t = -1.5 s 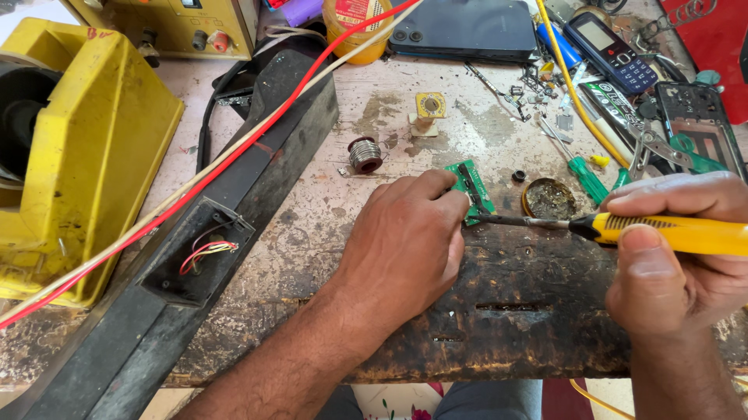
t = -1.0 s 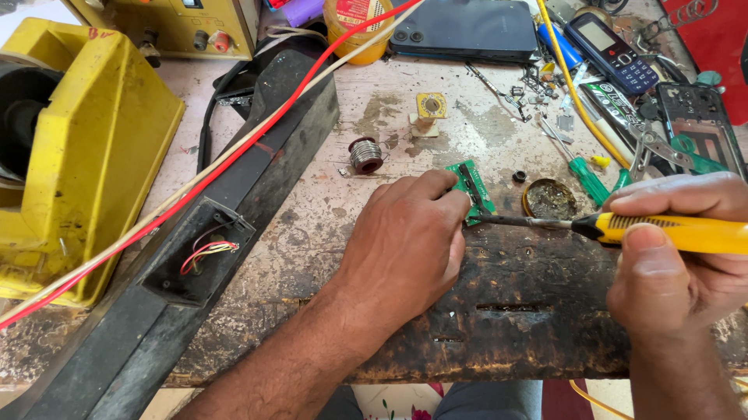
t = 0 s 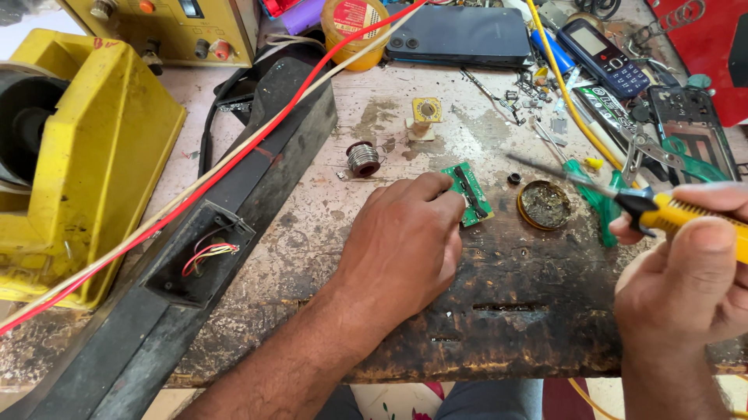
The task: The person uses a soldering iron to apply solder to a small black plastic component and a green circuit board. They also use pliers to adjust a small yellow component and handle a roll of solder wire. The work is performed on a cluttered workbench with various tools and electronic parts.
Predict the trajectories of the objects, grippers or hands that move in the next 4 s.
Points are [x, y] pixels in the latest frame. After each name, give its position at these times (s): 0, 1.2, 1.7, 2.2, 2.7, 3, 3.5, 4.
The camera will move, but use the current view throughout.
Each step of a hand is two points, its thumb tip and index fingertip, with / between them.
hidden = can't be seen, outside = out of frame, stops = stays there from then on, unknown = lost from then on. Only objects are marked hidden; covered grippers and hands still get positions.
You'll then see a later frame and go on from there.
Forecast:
yellow soldering iron: [684, 217] [621, 234] [668, 225] [602, 211] [733, 171] [725, 215] [709, 209] [708, 208]
right hand: [709, 239]/[681, 206] [621, 228]/[616, 216] [697, 229]/[676, 215] [559, 189]/[567, 164] [721, 205]/[712, 189] [745, 220]/[731, 210] [716, 200]/[715, 186] [719, 206]/[712, 190]

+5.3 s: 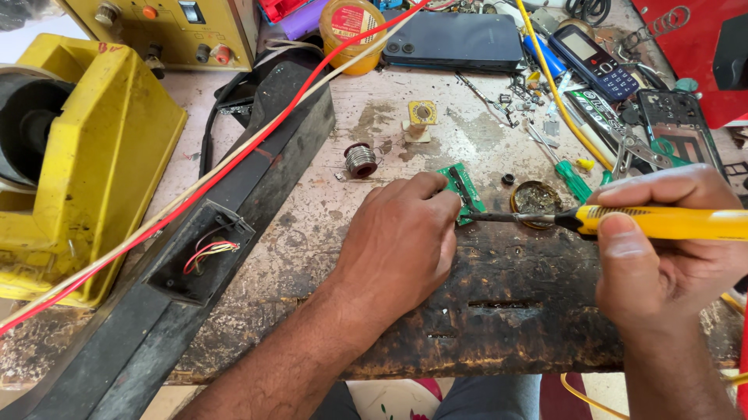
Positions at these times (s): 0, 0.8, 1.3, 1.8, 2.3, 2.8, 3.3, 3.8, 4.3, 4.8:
yellow soldering iron: [617, 222] [613, 222] [613, 222] [686, 210] [529, 198] [517, 195] [550, 203] [538, 206] [506, 206] [696, 224]
left hand: [449, 227]/[449, 210] [448, 227]/[448, 210] [448, 226]/[449, 209] [448, 227]/[449, 210] [448, 229]/[448, 213] [448, 230]/[445, 218] [454, 213]/[455, 179] [449, 216]/[450, 205] [444, 225]/[451, 218] [449, 226]/[448, 215]
right hand: [620, 209]/[621, 208] [616, 210]/[617, 206] [616, 210]/[617, 212] [709, 216]/[695, 196] [468, 233]/[510, 173] [465, 233]/[495, 170] [487, 228]/[527, 176] [480, 236]/[511, 184] [463, 231]/[477, 188] [647, 219]/[697, 187]

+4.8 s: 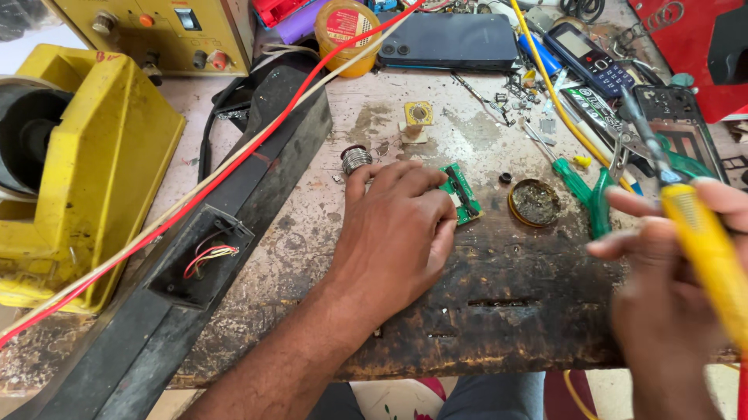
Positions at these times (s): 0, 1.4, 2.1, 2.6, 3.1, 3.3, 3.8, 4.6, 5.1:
yellow soldering iron: [692, 219] [643, 271] [621, 261] [619, 259] [607, 237] [603, 232] [628, 239] [614, 239] [612, 241]
right hand: [644, 216]/[692, 182] [648, 273]/[644, 265] [618, 251]/[610, 246] [612, 252]/[611, 246] [587, 227]/[594, 216] [580, 226]/[589, 212] [610, 231]/[623, 220] [603, 225]/[608, 220] [600, 229]/[607, 222]

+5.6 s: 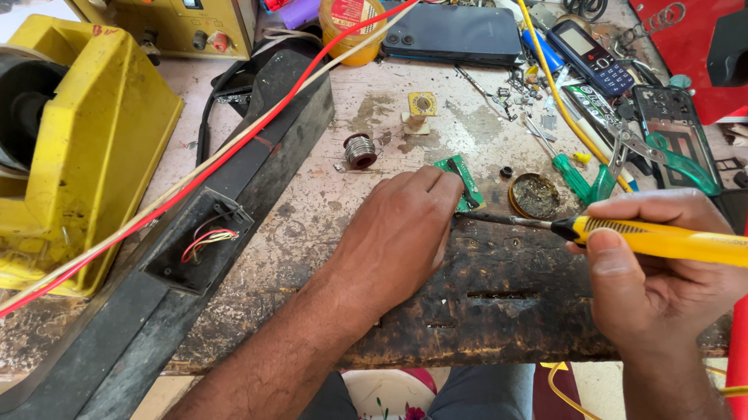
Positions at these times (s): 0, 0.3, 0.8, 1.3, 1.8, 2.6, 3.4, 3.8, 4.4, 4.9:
yellow soldering iron: [615, 233] [616, 237] [606, 245] [600, 235] [600, 233] [606, 230] [605, 230] [614, 233] [603, 229] [599, 230]
right hand: [601, 221]/[607, 215] [600, 225]/[606, 219] [588, 237]/[598, 222] [577, 228]/[589, 211] [575, 227]/[591, 209] [586, 225]/[601, 207] [585, 220]/[597, 210] [596, 226]/[612, 212] [584, 220]/[596, 211] [577, 223]/[592, 206]

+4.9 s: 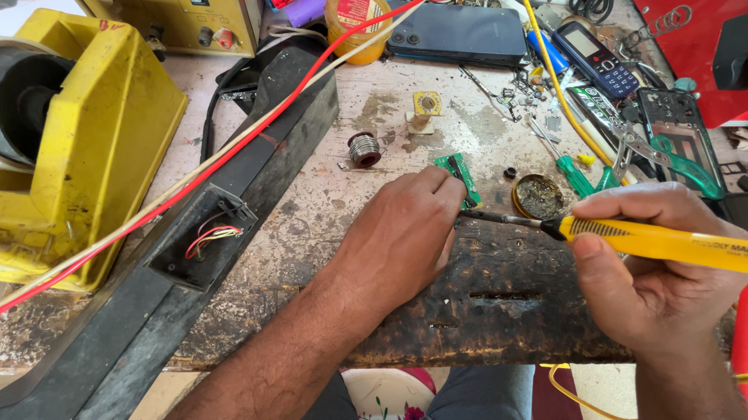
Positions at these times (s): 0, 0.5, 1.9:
yellow soldering iron: [604, 233] [609, 230] [510, 193]
left hand: [441, 221]/[447, 205] [440, 222]/[447, 203] [427, 230]/[441, 205]
right hand: [583, 226]/[597, 210] [589, 224]/[603, 208] [462, 217]/[485, 168]

